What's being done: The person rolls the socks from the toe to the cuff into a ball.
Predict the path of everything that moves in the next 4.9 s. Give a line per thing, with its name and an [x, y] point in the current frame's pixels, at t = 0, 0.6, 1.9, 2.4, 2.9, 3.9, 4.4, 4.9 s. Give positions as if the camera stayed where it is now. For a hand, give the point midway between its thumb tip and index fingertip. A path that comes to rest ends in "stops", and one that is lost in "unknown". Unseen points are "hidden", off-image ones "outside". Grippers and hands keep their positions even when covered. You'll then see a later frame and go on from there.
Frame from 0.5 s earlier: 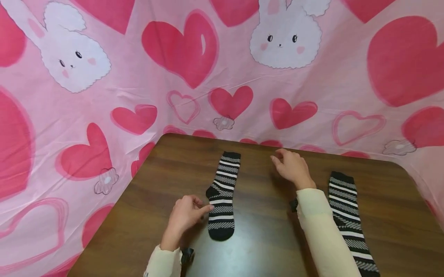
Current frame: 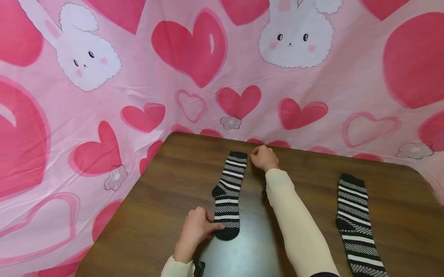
black and white striped sock: [228, 195] [229, 194] [236, 193] [266, 197] [271, 202] [268, 206] stops
left hand: [218, 229] [219, 224] [227, 218] [259, 225] [267, 231] [264, 237] [263, 237] [255, 224]
right hand: [252, 154] [246, 155] [247, 148] [277, 148] [280, 153] [279, 161] [280, 162] [292, 159]

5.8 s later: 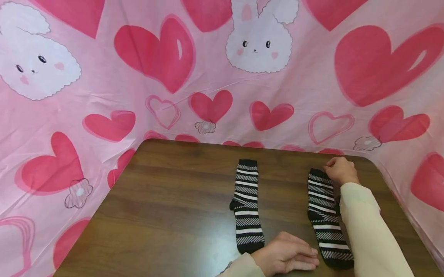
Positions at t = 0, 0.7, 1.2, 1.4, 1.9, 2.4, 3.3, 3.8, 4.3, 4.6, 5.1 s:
black and white striped sock: [324, 217] [325, 217] [326, 216] [324, 215] [301, 207] [246, 204] stops
left hand: [317, 255] [334, 256] [334, 251] [332, 248] [308, 235] [253, 230] [245, 234] [241, 238] [241, 240] [237, 229] [247, 250]
right hand: [328, 168] [331, 177] [331, 175] [330, 171] [306, 159] [258, 156] [255, 161] [255, 164] [255, 163] [257, 159] [258, 234]

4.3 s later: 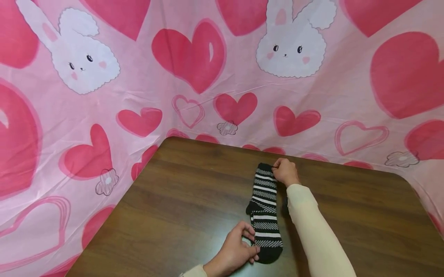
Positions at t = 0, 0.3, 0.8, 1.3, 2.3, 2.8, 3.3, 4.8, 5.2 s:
left hand: [258, 246] [255, 233] [264, 256] [264, 260] [265, 236] [262, 241] [261, 239] [262, 231] [261, 234]
right hand: [275, 169] [278, 164] [278, 241] [275, 258] [272, 236] [272, 240] [275, 241] [271, 227] [272, 238]

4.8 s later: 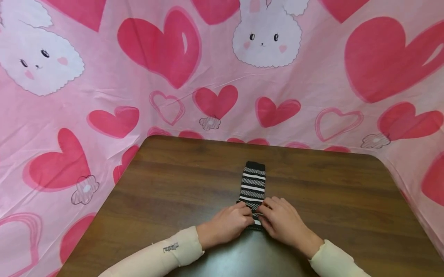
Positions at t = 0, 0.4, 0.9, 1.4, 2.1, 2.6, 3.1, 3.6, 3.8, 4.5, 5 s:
left hand: [249, 225] [249, 227] [246, 228] [248, 220] [249, 218] [247, 225] [247, 222] [249, 219] [249, 215] [252, 225] [250, 225]
right hand: [258, 219] [260, 230] [260, 233] [259, 225] [259, 217] [259, 231] [258, 232] [259, 224] [260, 220] [259, 219] [259, 229]

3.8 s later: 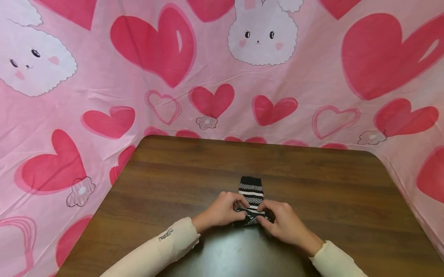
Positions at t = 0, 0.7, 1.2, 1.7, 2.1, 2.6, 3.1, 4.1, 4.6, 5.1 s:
left hand: [247, 214] [250, 224] [248, 224] [247, 224] [247, 218] [246, 212] [247, 216] [248, 219] [249, 214] [248, 207]

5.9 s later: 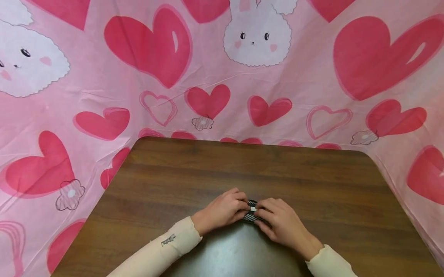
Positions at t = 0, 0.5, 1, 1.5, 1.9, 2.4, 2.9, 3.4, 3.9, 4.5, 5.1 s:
black and white striped sock: [252, 212] [252, 211] [253, 209] [256, 207] [259, 204] [259, 199] [260, 198] [262, 193] [262, 194] [261, 205] [252, 213]
black and white striped sock: [252, 212] [252, 211] [253, 209] [256, 207] [259, 204] [259, 199] [260, 198] [262, 193] [262, 194] [261, 205] [252, 213]
left hand: [249, 214] [249, 218] [250, 211] [252, 212] [257, 209] [256, 201] [256, 200] [255, 192] [253, 192] [253, 189] [254, 194]
right hand: [255, 221] [256, 221] [256, 218] [259, 208] [267, 192] [271, 189] [269, 190] [267, 192] [267, 194] [265, 203] [256, 212]

